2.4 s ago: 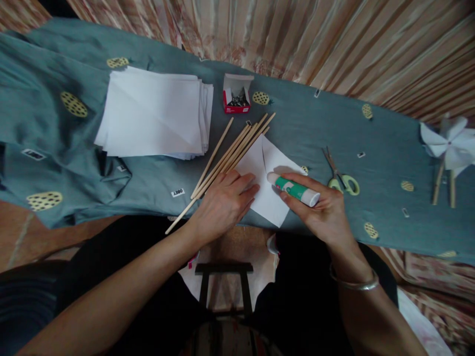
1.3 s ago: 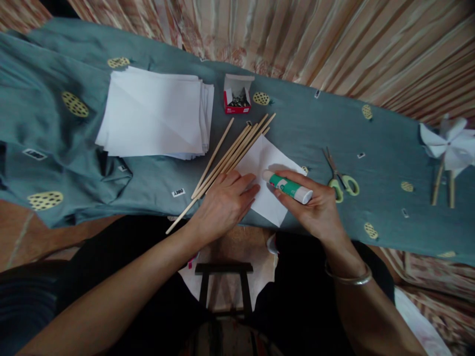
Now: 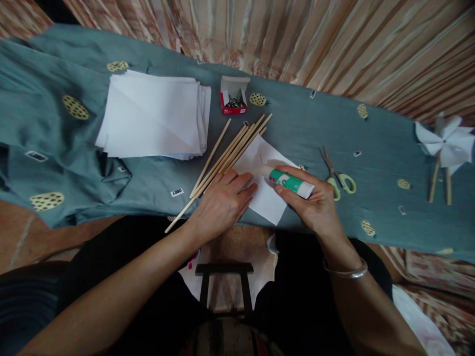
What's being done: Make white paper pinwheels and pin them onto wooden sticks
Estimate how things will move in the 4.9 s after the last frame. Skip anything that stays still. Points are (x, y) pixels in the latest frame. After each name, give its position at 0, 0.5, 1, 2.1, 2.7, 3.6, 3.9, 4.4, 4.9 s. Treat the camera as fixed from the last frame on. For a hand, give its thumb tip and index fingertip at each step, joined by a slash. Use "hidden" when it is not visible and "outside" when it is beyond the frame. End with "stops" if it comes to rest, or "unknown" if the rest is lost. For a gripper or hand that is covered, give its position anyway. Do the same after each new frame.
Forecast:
green and white glue stick: (289, 182) (293, 185) (286, 199) (220, 168) (175, 165) (170, 170) stops
white glue stick cap: hidden (244, 192) (259, 200) hidden hidden (150, 179) stops
left hand: (252, 198)/(254, 188) (240, 200)/(258, 160) (247, 203)/(269, 168) (218, 179)/(221, 163) (174, 174)/(175, 163) (257, 213)/(261, 207) (255, 212)/(261, 206) (260, 208)/(267, 197) (259, 207)/(266, 200)
right hand: (276, 186)/(277, 169) (307, 178)/(284, 183) (289, 197)/(277, 193) (296, 205)/(273, 194) (307, 207)/(294, 196) (270, 228)/(273, 196) (274, 225)/(275, 198) (273, 200)/(268, 198) (273, 196)/(264, 194)

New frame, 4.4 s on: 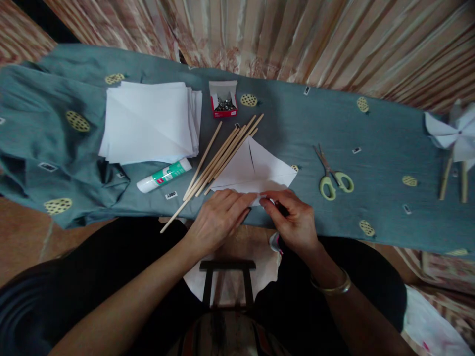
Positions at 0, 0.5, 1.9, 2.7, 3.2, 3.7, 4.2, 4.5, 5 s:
white slit paper square for a pinwheel: (255, 178) (255, 178) (254, 177) (253, 171) (258, 181) (267, 186) (267, 184) (265, 180) (262, 186)
left hand: (250, 209)/(256, 198) (249, 209)/(256, 201) (249, 205)/(255, 198) (247, 206)/(252, 200) (244, 208)/(252, 201) (239, 193)/(253, 193) (264, 222)/(270, 218) (251, 214)/(257, 208) (246, 219)/(254, 215)
right hand: (263, 201)/(259, 199) (262, 198)/(254, 195) (263, 196)/(253, 184) (266, 195)/(253, 179) (287, 170)/(283, 157) (297, 203)/(299, 191) (295, 197)/(303, 179) (302, 203)/(297, 187) (283, 225)/(274, 215)

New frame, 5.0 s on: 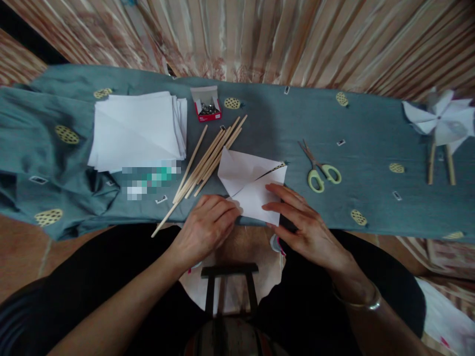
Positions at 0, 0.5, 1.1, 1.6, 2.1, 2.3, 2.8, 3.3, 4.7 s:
left hand: (235, 217)/(242, 213) (245, 223)/(249, 219) (245, 216)/(247, 209) (240, 217)/(248, 212) (240, 219)/(247, 213) (239, 218)/(247, 211) (241, 217)/(247, 211) stops
right hand: (272, 221)/(263, 211) (268, 219)/(261, 217) (260, 209)/(257, 210) (257, 204)/(257, 204) (257, 208)/(249, 200) (257, 208)/(248, 199) (257, 206)/(249, 199) (257, 206)/(245, 192) (276, 176)/(265, 159)

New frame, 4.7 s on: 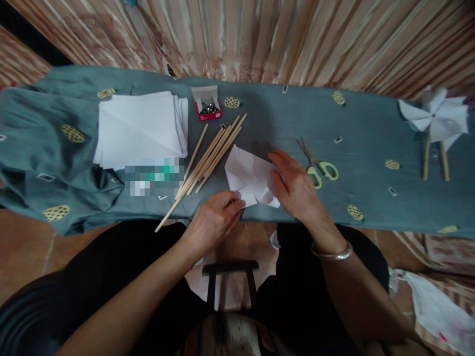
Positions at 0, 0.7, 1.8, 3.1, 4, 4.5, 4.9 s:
white slit paper square for a pinwheel: (252, 181) (252, 183) (262, 187) (257, 183) stops
left hand: (242, 210)/(245, 204) (241, 210)/(245, 204) (260, 221)/(264, 215) (255, 222)/(266, 213) stops
right hand: (275, 172)/(264, 156) (261, 173)/(258, 154) (295, 206)/(283, 193) (267, 199)/(266, 189) (264, 195)/(264, 188) (266, 194)/(259, 189) (265, 198)/(253, 191)

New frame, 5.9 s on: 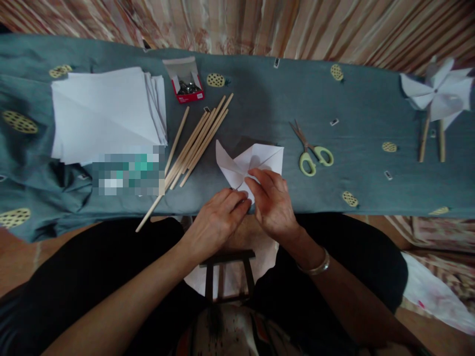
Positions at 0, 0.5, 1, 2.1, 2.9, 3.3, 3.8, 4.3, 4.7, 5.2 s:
left hand: (246, 212)/(252, 205) (244, 213)/(254, 202) (230, 201)/(243, 193) (249, 211)/(254, 201) (247, 211)/(253, 206) (244, 210)/(251, 203) (242, 210)/(255, 198) (242, 211)/(251, 202) (243, 210)/(252, 200) (242, 208)/(251, 198)
right hand: (253, 192)/(241, 183) (273, 162)/(260, 141) (281, 156)/(277, 137) (272, 195)/(273, 178) (290, 190)/(286, 182) (280, 201)/(267, 194) (261, 188)/(255, 186) (254, 187)/(246, 180) (254, 190)/(242, 185) (254, 190)/(243, 187)

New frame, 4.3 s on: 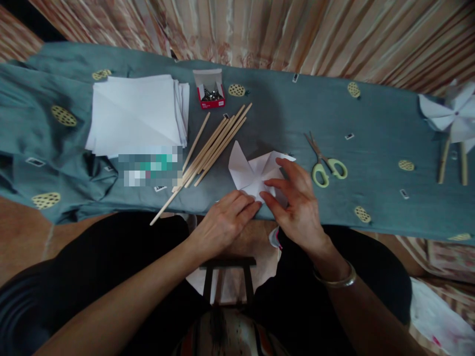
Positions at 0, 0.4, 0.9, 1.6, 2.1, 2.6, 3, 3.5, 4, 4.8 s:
left hand: (252, 215)/(262, 207) (253, 213)/(263, 204) (253, 211)/(263, 202) (253, 210)/(262, 201) (253, 210)/(262, 201) (252, 209)/(261, 201) (248, 208)/(259, 195) (224, 183)/(232, 172) (222, 178)/(232, 167) (224, 181)/(235, 169)

